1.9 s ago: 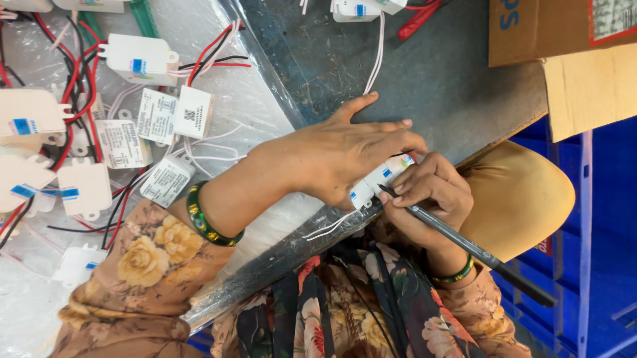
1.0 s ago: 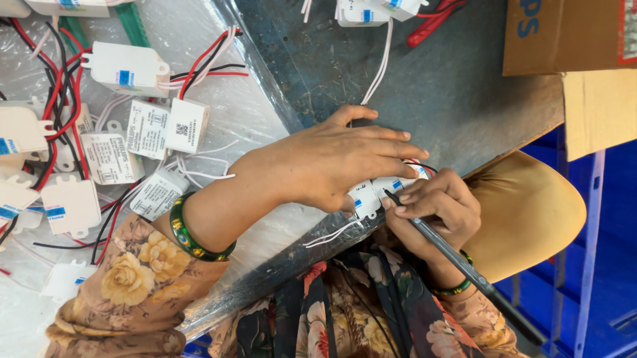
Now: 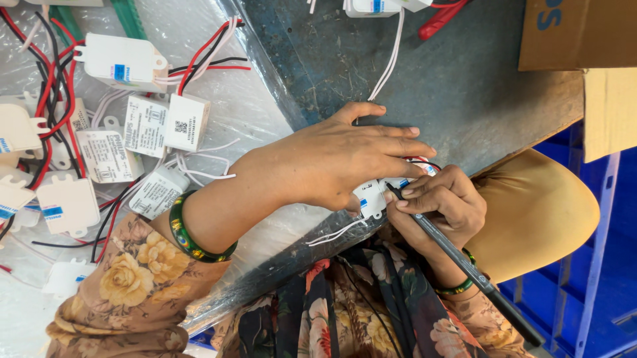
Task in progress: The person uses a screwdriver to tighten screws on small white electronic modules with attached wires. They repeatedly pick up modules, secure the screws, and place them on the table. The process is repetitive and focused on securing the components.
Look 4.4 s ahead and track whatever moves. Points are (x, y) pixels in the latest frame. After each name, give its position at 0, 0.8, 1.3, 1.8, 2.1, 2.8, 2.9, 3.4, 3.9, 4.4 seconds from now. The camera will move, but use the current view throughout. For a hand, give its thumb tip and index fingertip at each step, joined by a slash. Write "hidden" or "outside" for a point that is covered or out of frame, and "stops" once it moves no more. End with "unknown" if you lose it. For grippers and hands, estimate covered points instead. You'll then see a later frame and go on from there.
black marker pen: (464, 265) (466, 266) (473, 268) (464, 265) (466, 264) (467, 264) (470, 265) (472, 265) (474, 266) (493, 255)
right hand: (388, 193)/(412, 206) (388, 194)/(411, 206) (395, 193)/(418, 206) (389, 193)/(410, 205) (391, 192)/(412, 203) (392, 189)/(414, 202) (392, 191)/(414, 204) (395, 190)/(416, 203) (395, 189)/(416, 202) (412, 189)/(432, 200)

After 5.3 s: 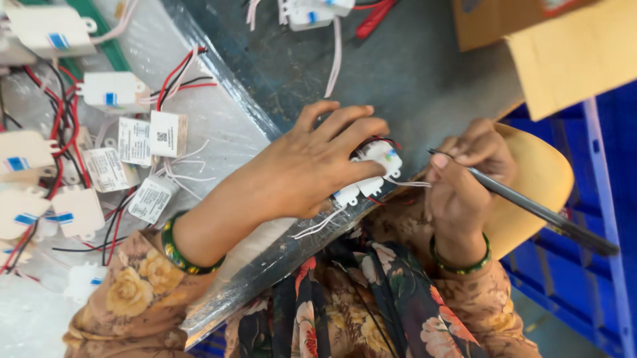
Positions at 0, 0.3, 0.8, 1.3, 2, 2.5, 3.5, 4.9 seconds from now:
black marker pen: (523, 202) (530, 199) (550, 222) (545, 233) (557, 244) (432, 266) (431, 269) (427, 271)
white wired module with blue sticker: (345, 193) (370, 215) (346, 186) (301, 108) outside stops
white wired module with blue sticker: (369, 183) (367, 181) (337, 136) (280, 62) (239, 39) stops
white wired module with green-blue sticker: (383, 157) (394, 152) (371, 129) (325, 101) (368, 184) (351, 192) (344, 199) (344, 200)
left hand: (327, 197)/(379, 172) (331, 206)/(378, 171) (316, 164)/(339, 119) (254, 41)/(290, 58) (344, 189)/(376, 171) (342, 208)/(375, 176) (345, 216)/(364, 182) (343, 211)/(363, 179)
right hand: (440, 156)/(463, 167) (438, 153)/(464, 161) (459, 167)/(485, 178) (450, 184)/(479, 196) (458, 187)/(486, 199) (353, 206)/(374, 215) stops

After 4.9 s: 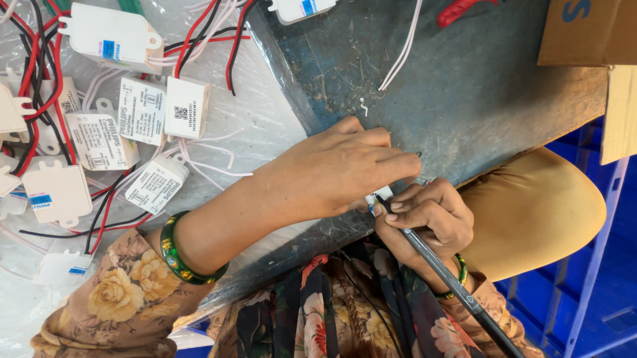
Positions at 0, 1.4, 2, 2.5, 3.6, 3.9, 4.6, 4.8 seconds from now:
black marker pen: (450, 279) (459, 277) (462, 279) (546, 268) (566, 246) (561, 241) (397, 200) (393, 182)
white wired module with green-blue sticker: (378, 197) (378, 198) (379, 200) (387, 196) outside stops
white wired module with blue sticker: (110, 37) (110, 37) (110, 37) (110, 37) outside (358, 111) (374, 112) (383, 106)
white wired module with QR code: (186, 107) (186, 107) (186, 107) (186, 107) (228, 14) (326, 154) (344, 168) (343, 176)
left hand: (369, 205)/(401, 176) (367, 206)/(400, 176) (370, 209)/(403, 178) (374, 204)/(399, 174) (238, 71)/outside (335, 197)/(391, 128) (328, 188)/(350, 171) (329, 209)/(340, 184)
right hand: (378, 202)/(400, 218) (381, 200)/(403, 214) (382, 204)/(405, 216) (483, 199)/(502, 215) (500, 181)/(522, 180) (525, 175)/(518, 172) (397, 146)/(418, 121) (398, 135)/(417, 110)

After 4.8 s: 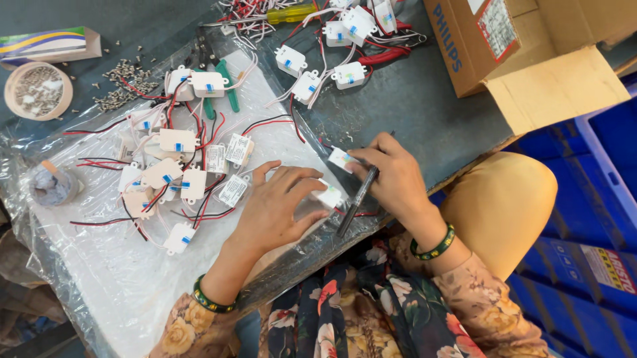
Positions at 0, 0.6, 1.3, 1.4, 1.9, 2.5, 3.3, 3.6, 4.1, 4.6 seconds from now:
black marker pen: (360, 195) (358, 193) (385, 208) (388, 212) (401, 214) (420, 220) (406, 197) (412, 195) (428, 196) (464, 200)
white wired module with blue sticker: (342, 159) (344, 156) (344, 163) (341, 163) (375, 156) (375, 148) (388, 150) (383, 149) stops
white wired module with QR code: (327, 194) (335, 190) (337, 194) (336, 179) (362, 167) (363, 162) (376, 161) (370, 159) stops
white wired module with blue sticker: (207, 85) (207, 85) (207, 85) (207, 85) (207, 85) (196, 89) (363, 177) (357, 172) stops
white wired module with blue sticker: (179, 84) (179, 84) (179, 84) (179, 84) (179, 84) (179, 84) (179, 84) (179, 84) (181, 94) (315, 171)
left hand: (322, 211)/(319, 190) (331, 204)/(336, 179) (335, 211)/(334, 184) (334, 194)/(333, 169) (358, 173)/(380, 141) (215, 109)/(205, 78) (350, 183)/(357, 177) (303, 156)/(304, 142) (194, 114)/(177, 78) (325, 186)/(302, 155)
right hand: (350, 168)/(353, 153) (347, 170)/(355, 154) (368, 166)/(374, 158) (371, 166)/(378, 159) (384, 165)/(391, 162) (402, 160)/(406, 166) (392, 160)/(393, 150) (397, 154)/(399, 147) (403, 154)/(400, 151) (430, 151)/(417, 153)

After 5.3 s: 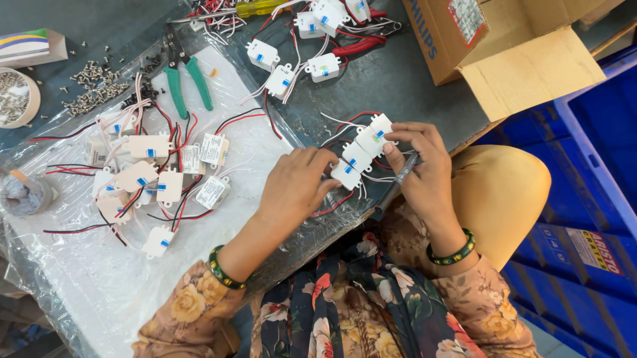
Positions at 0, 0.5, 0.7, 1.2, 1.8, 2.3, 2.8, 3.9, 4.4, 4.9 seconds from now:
black marker pen: (401, 175) (480, 185) (492, 189) (436, 229) (402, 256) (396, 253) stops
white wired module with blue sticker: (380, 127) (376, 154) stops
white wired module with QR code: (369, 142) (361, 167) stops
white wired module with blue sticker: (357, 156) (349, 175) (349, 177) (352, 185) stops
white wired module with blue sticker: (346, 174) (337, 193) (338, 194) (334, 201) (335, 206) stops
left hand: (337, 185)/(332, 163) (327, 215)/(383, 129) (328, 214)/(381, 142) (330, 211)/(336, 188) (329, 222)/(335, 196) stops
right hand: (384, 145)/(389, 137) (465, 146)/(433, 134) (488, 151)/(451, 145) (363, 206)/(379, 206) (343, 220)/(358, 223) stops

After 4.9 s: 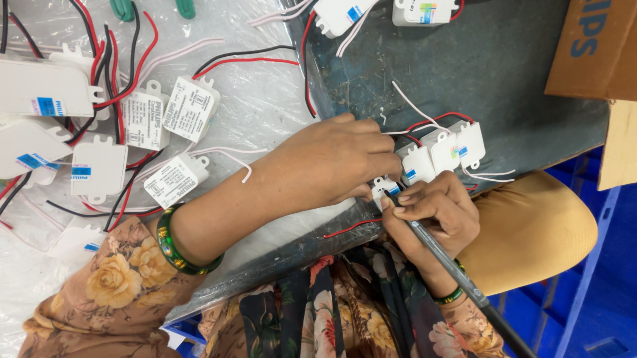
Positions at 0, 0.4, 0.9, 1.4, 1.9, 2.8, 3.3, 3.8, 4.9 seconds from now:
black marker pen: (458, 275) (461, 276) (462, 276) (466, 275) (476, 280) (502, 259) (509, 253) (482, 266) (482, 262)
white wired module with blue sticker: (418, 165) (418, 165) (418, 165) (418, 165) (418, 165) (415, 172) (412, 178) stops
left hand: (367, 205)/(392, 177) (368, 206)/(393, 177) (368, 206)/(393, 177) (367, 207)/(392, 178) (368, 208)/(394, 178) (403, 170)/(415, 153) (398, 185)/(419, 164) (393, 181)/(420, 166) (395, 178)/(417, 166)
right hand: (386, 200)/(405, 211) (385, 200)/(405, 211) (385, 200)/(405, 212) (386, 197)/(407, 209) (399, 198)/(419, 213) (415, 187)/(436, 198) (412, 196)/(436, 206) (407, 190)/(425, 202) (406, 186)/(425, 198)

